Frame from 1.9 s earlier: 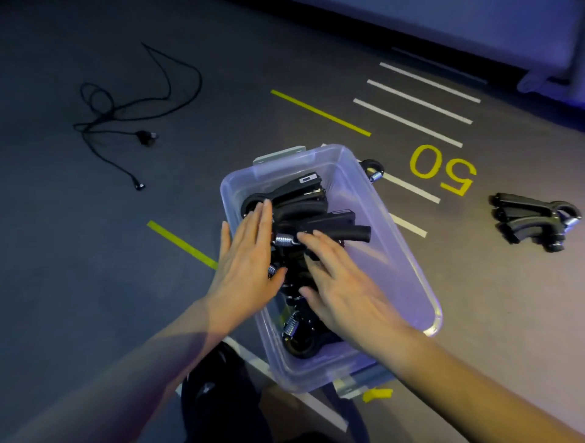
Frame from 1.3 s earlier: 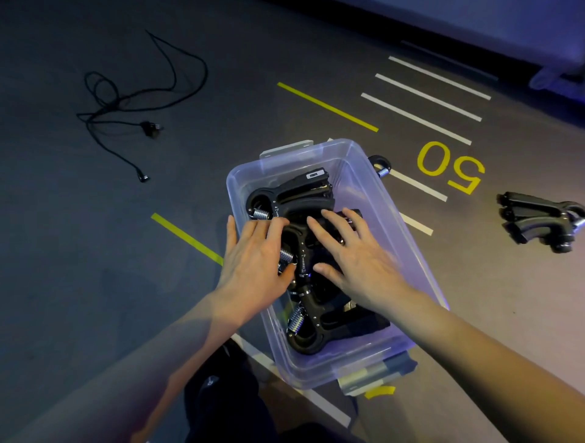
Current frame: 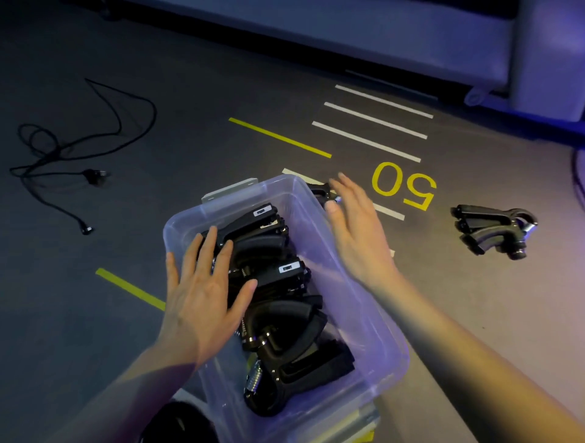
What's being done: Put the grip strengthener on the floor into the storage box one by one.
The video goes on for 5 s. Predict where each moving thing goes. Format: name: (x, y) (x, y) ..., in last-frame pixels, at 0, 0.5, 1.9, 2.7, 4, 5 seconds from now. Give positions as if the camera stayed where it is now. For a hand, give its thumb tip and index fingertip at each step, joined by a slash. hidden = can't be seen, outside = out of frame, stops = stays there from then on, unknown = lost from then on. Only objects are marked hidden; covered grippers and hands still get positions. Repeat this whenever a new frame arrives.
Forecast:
black grip strengthener: (321, 193) (326, 190) (384, 192) (269, 308) (267, 297) (267, 297)
left hand: (251, 275)/(224, 244) (245, 263)/(225, 238) (269, 282)/(254, 238) (252, 339)/(254, 315) (337, 362)/(307, 311) (398, 310)/(378, 271)
right hand: (331, 199)/(332, 182) (319, 195)/(326, 192) (417, 245)/(383, 199) (305, 366)/(284, 315) (416, 308)/(408, 265) (470, 231)/(480, 226)

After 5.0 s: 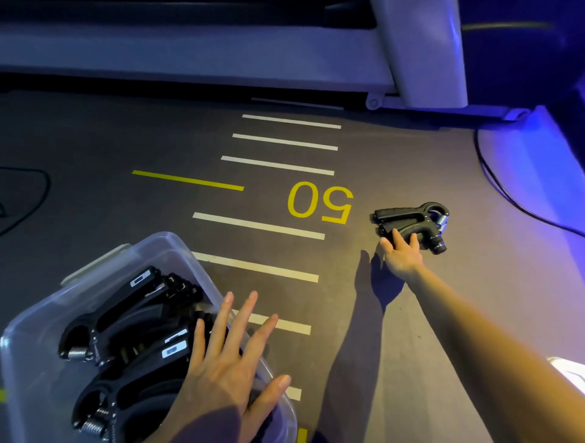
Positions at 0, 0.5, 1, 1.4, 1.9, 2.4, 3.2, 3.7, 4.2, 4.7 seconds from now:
black grip strengthener: (414, 220) (414, 218) (423, 225) (395, 253) (162, 243) (93, 326) (103, 320) stops
black grip strengthener: (413, 234) (413, 234) (413, 234) (413, 234) (413, 234) (413, 234) (413, 234) (413, 234) (433, 237) (380, 243)
left hand: (288, 363)/(274, 315) (293, 363)/(276, 320) (291, 364)/(275, 325) (286, 372)/(274, 305) (121, 380)/(92, 314) (72, 367)/outside (105, 395)/(96, 339) (257, 382)/(250, 311) (272, 378)/(259, 314) (242, 398)/(222, 316)
right hand: (383, 236)/(396, 228) (390, 228)/(409, 217) (405, 240)/(420, 235) (398, 274)/(396, 259) (220, 303)/(194, 253) (143, 337)/(129, 308) (120, 343)/(114, 291) (399, 260)/(400, 254) (425, 257)/(418, 269) (407, 266)/(386, 253)

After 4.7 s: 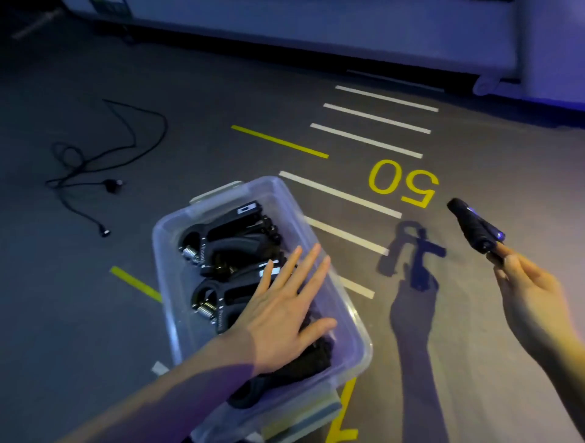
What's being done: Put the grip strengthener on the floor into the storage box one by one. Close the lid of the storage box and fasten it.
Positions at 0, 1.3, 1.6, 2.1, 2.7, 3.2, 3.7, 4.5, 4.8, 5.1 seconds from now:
black grip strengthener: (476, 227) (245, 267) (246, 274) (253, 287) (245, 282) stops
left hand: (336, 315)/(328, 249) (251, 324)/(223, 251) (240, 333)/(231, 258) (237, 311)/(233, 253) (239, 326)/(232, 253) outside/(365, 333) outside outside outside (567, 426)/outside
right hand: (504, 253)/(481, 237) (247, 285)/(240, 250) (246, 296)/(258, 264) (243, 316)/(249, 261) (274, 331)/(292, 279) outside/(515, 416) outside outside outside outside

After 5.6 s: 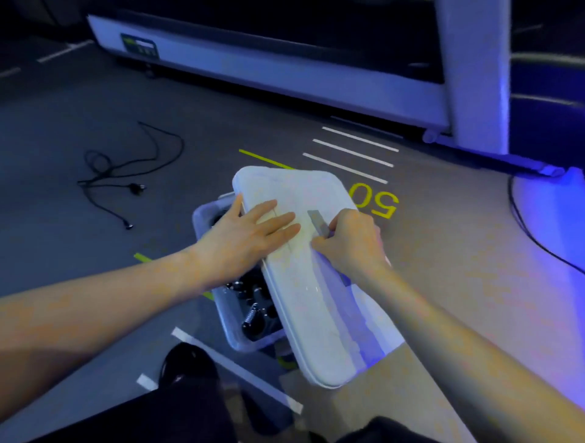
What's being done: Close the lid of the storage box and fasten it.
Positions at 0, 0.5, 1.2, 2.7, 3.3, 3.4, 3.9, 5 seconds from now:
white storage box lid: (322, 265) (268, 255) (275, 263) (275, 263) (272, 259) (273, 258) (273, 258) (270, 255)
left hand: (240, 248)/(286, 223) (183, 266)/(225, 228) (202, 262)/(232, 230) (234, 208)/(226, 190) (231, 204)/(227, 186) (231, 205)/(228, 187) (244, 188)/(231, 194) (247, 189)/(240, 186)
right hand: (320, 239)/(330, 245) (260, 229)/(266, 228) (317, 235)/(317, 213) (314, 230)/(314, 209) (285, 233)/(299, 207) (283, 233)/(299, 208) (282, 328)/(268, 291) (287, 353)/(268, 291)

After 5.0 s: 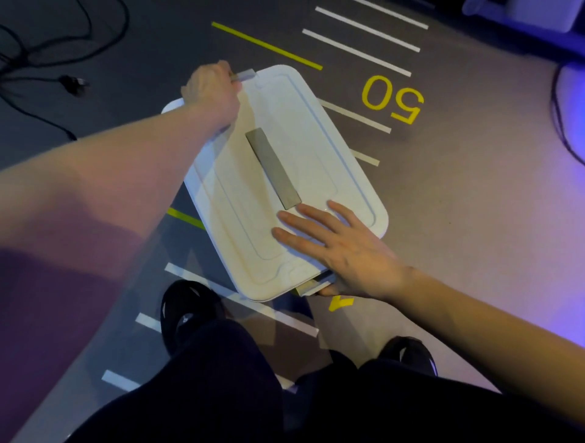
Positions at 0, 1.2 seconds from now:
left hand: (232, 79)/(221, 75) (267, 129)/(251, 92)

